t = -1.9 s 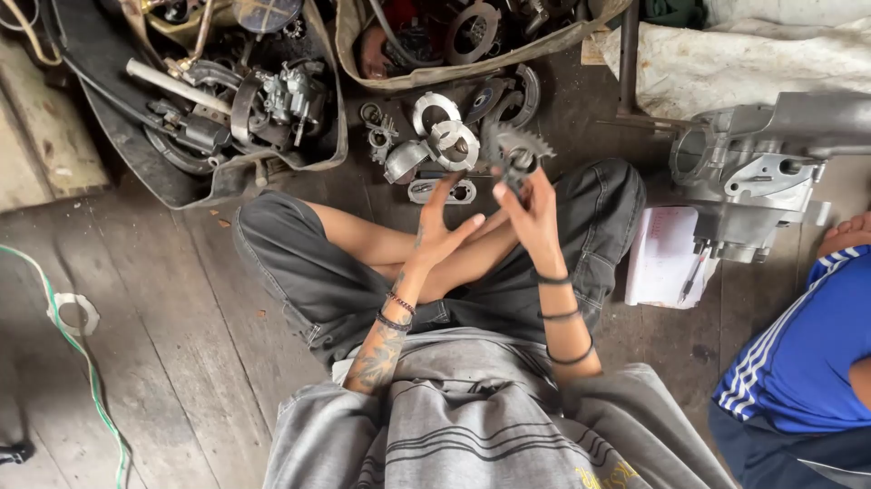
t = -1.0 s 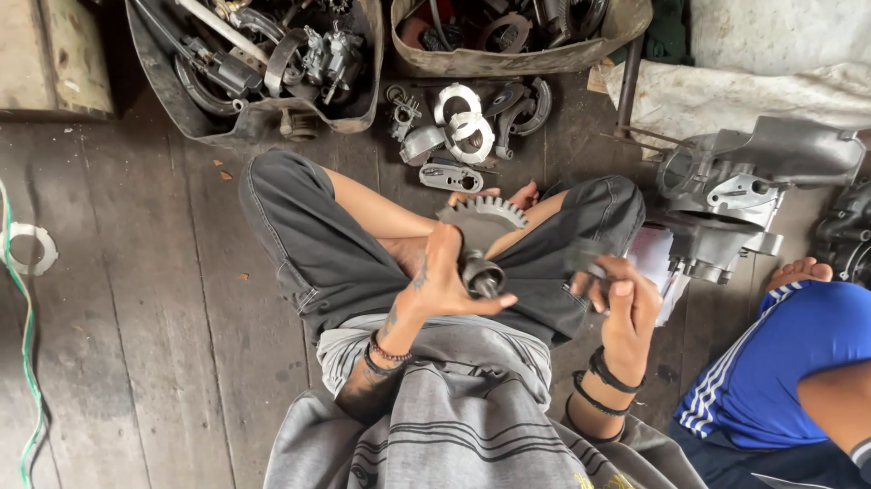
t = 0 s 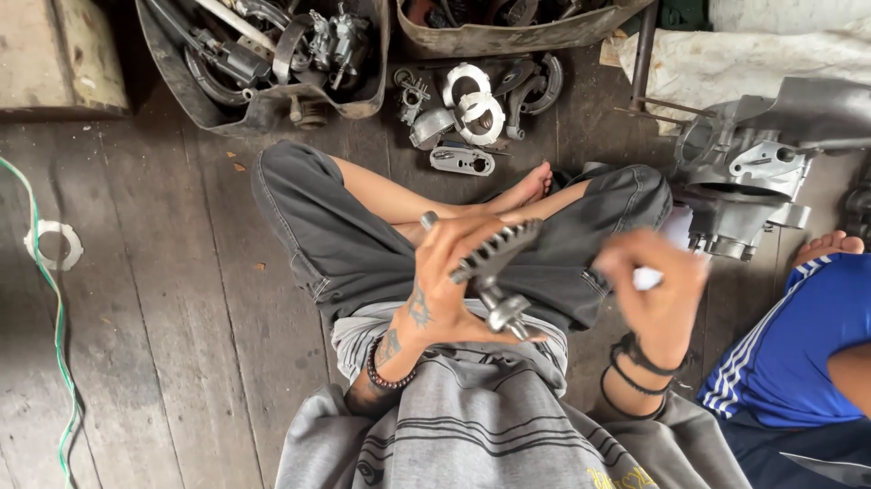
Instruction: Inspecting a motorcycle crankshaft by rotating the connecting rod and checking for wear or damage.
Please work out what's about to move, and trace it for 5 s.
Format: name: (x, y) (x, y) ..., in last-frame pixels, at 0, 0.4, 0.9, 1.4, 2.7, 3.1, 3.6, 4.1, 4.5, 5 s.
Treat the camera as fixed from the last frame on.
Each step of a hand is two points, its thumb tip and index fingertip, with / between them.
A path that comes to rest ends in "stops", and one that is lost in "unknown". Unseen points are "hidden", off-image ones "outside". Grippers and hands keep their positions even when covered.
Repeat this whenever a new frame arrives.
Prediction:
metal kickstart shaft with sector gear: (489, 264) (491, 258) (460, 257) (492, 273) (541, 263) (544, 265) (538, 258) (532, 284) (539, 298) (554, 294)
black wire brush: (587, 266) (617, 255) (561, 245) (549, 293) (654, 266) (678, 248) (646, 237) (637, 245) (602, 286) (599, 294)
left hand: (540, 343)/(503, 225) (542, 350)/(510, 226) (497, 344)/(457, 227) (526, 367)/(461, 218) (519, 394)/(555, 192) (572, 369)/(563, 247) (578, 295)/(571, 231) (568, 321)/(559, 251) (575, 325)/(575, 266) (588, 316)/(587, 259)
right hand: (608, 249)/(602, 270) (630, 244)/(599, 247) (575, 247)/(560, 245) (565, 297)/(550, 285) (591, 273)/(600, 242) (609, 266)/(597, 221) (634, 251)/(639, 254) (638, 248)/(640, 255) (605, 295)/(624, 271) (567, 321)/(588, 287)

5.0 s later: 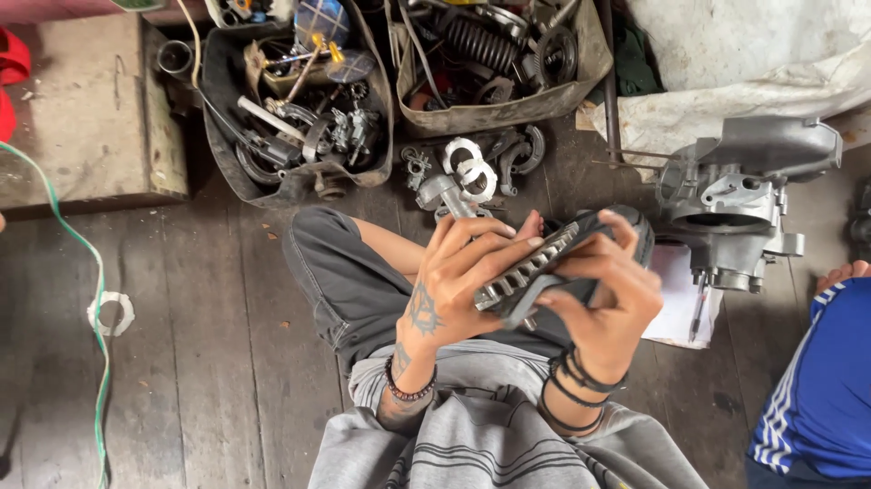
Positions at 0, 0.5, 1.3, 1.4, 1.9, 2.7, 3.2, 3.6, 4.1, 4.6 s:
metal kickstart shaft with sector gear: (514, 276) (512, 264) (519, 253) (517, 256) (522, 254) (520, 265) (512, 261) (512, 267) (513, 278) (495, 286)
black wire brush: (555, 278) (555, 257) (544, 269) (564, 247) (546, 277) (566, 264) (565, 248) (551, 265) (568, 250) (596, 283)
left hand: (545, 293)/(535, 243) (539, 288)/(529, 227) (540, 283)/(535, 221) (529, 288)/(528, 222) (539, 271)/(535, 223) (545, 303)/(534, 232) (542, 301)/(525, 227) (544, 311)/(528, 231) (543, 311)/(529, 237) (546, 339)/(524, 253)
right hand: (528, 299)/(549, 278) (544, 271)/(568, 257) (526, 285)/(551, 268) (557, 262)/(580, 248) (523, 295)/(546, 277) (558, 280)/(572, 257) (553, 263)/(578, 248) (535, 283)/(558, 264) (553, 279)/(575, 260) (580, 290)/(592, 267)

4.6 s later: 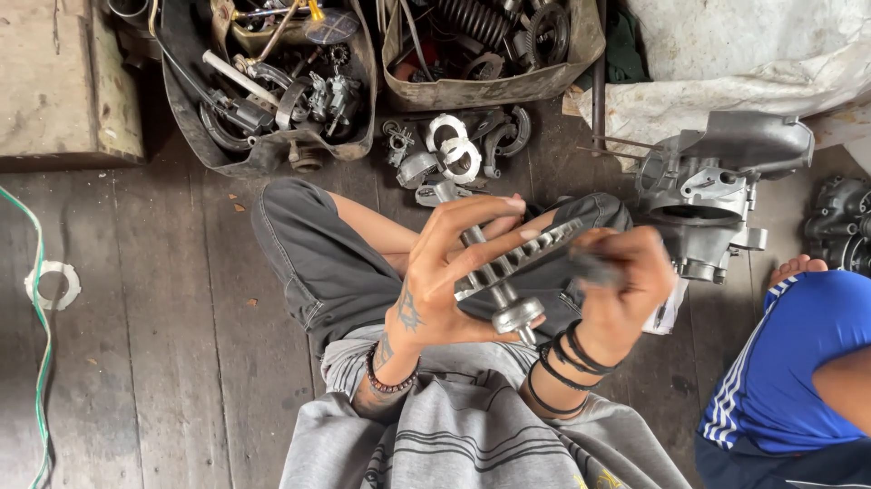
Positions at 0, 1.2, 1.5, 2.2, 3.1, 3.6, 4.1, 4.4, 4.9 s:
metal kickstart shaft with sector gear: (498, 269) (518, 296) (593, 254) (499, 287) (463, 292) (459, 289) (461, 289) (460, 287) (472, 287)
black wire brush: (595, 269) (648, 293) (728, 320) (618, 282) (531, 271) (482, 339) (530, 269) (527, 274) (490, 318)
left hand: (549, 326)/(532, 235) (550, 346)/(549, 265) (543, 315)/(518, 176) (463, 263)/(490, 240) (403, 248)/(438, 259) (390, 233)/(429, 246) (388, 232)/(425, 248) (388, 232)/(425, 248) (428, 211)/(458, 227)
right hand: (581, 276)/(589, 253) (586, 324)/(569, 265) (661, 285)/(659, 283) (624, 298)/(595, 232) (525, 268)/(535, 273) (482, 346)/(483, 327) (517, 269)/(535, 270) (517, 277)/(530, 272) (504, 305)/(526, 297)

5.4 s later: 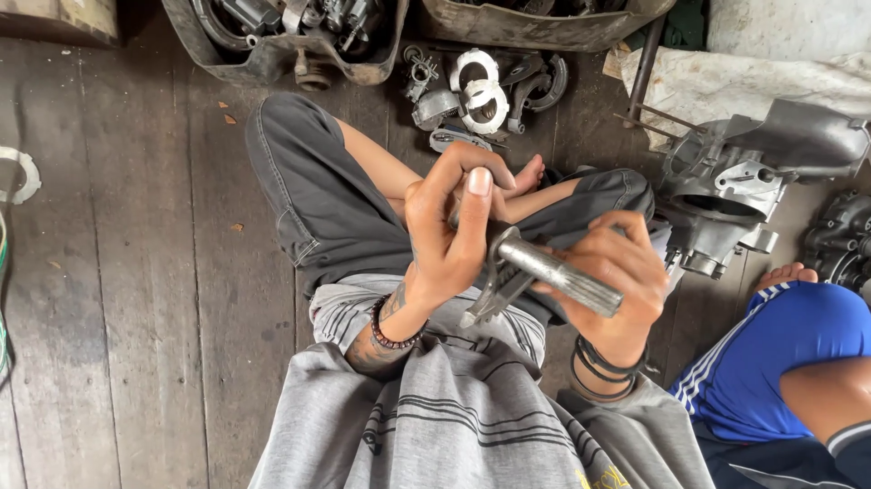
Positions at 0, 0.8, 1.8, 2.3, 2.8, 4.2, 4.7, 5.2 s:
metal kickstart shaft with sector gear: (513, 264) (505, 269) (489, 255) (485, 231) (471, 216) (504, 177) (488, 202) (482, 224)
black wire brush: (514, 288) (538, 256) (464, 364) hidden hidden hidden hidden (608, 428)
left hand: (474, 166)/(511, 184) (462, 166)/(503, 186) (418, 140)/(457, 160) (423, 124)/(465, 130) (415, 141)/(469, 149) (474, 173)/(531, 103) (460, 226)/(534, 107) (445, 254)/(550, 141)
right hand: (534, 278)/(554, 268) (549, 292)/(546, 267) (477, 378)/(465, 340) unknown

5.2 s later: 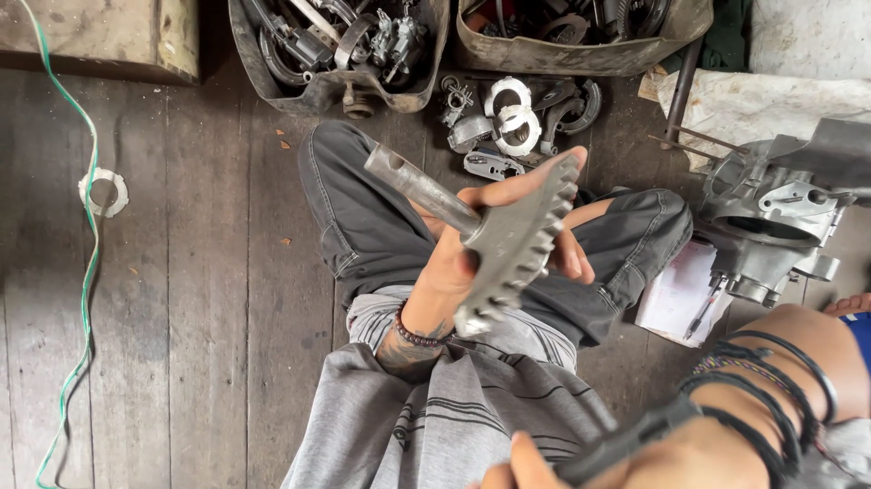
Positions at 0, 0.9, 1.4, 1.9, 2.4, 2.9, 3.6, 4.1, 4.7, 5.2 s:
metal kickstart shaft with sector gear: (499, 235) (531, 263) (514, 266) (519, 273) (532, 295) (528, 252) (519, 259) (482, 259) (544, 283) (534, 271)
black wire brush: (623, 440) (711, 182) (744, 199) (658, 209) (591, 269) (624, 263) (563, 296) (559, 299) (673, 331) (622, 338)
left hand: (464, 260)/(565, 161) (551, 212)/(618, 153) (558, 232)/(615, 172) (552, 230)/(624, 160) (568, 237)/(644, 197) (544, 210)/(609, 165) (535, 214)/(597, 176) (510, 218)/(561, 195) (538, 243)/(650, 218) (535, 293)/(572, 231)
right hand: (538, 429)/(480, 467) (583, 260)/(613, 272) (596, 251)/(595, 254) (655, 211)/(674, 198) (600, 294)/(600, 270) (627, 273)/(635, 254) (580, 294)/(593, 269) (554, 316)/(569, 306) (624, 350)/(704, 339) (606, 352)/(658, 339)

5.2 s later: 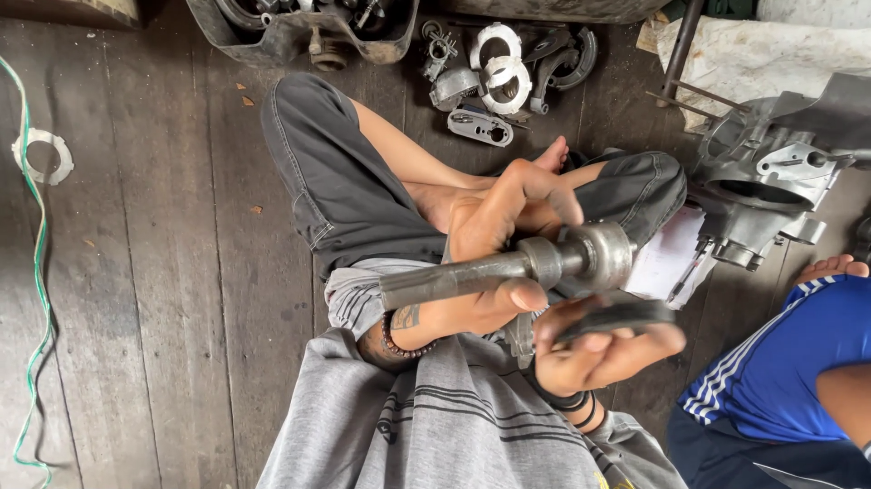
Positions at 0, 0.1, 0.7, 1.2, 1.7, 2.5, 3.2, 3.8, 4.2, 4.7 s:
metal kickstart shaft with sector gear: (524, 268) (524, 271) (501, 248) (527, 269) (528, 267) (532, 257) (510, 224) (484, 215) (496, 223) (477, 214)
black wire brush: (612, 319) (559, 320) (516, 347) (605, 306) (596, 312) (568, 324) (546, 334) (539, 300) (578, 323) (568, 324)
left hand: (527, 305)/(568, 215) (537, 311)/(551, 241) (532, 281)/(529, 218) (511, 317)/(555, 246) (528, 330)/(552, 246) (526, 290)/(562, 247) (499, 264)/(532, 200) (511, 269)/(500, 183) (538, 292)/(508, 181) (515, 291)/(487, 169)
right hand: (595, 334)/(650, 320) (560, 335)/(584, 322) (504, 357)/(508, 341) (595, 337)/(613, 318) (592, 325)/(589, 339) (587, 316)/(579, 315) (564, 337)/(565, 327) (552, 317)/(559, 297) (559, 304)/(575, 280) (546, 306)/(547, 283)

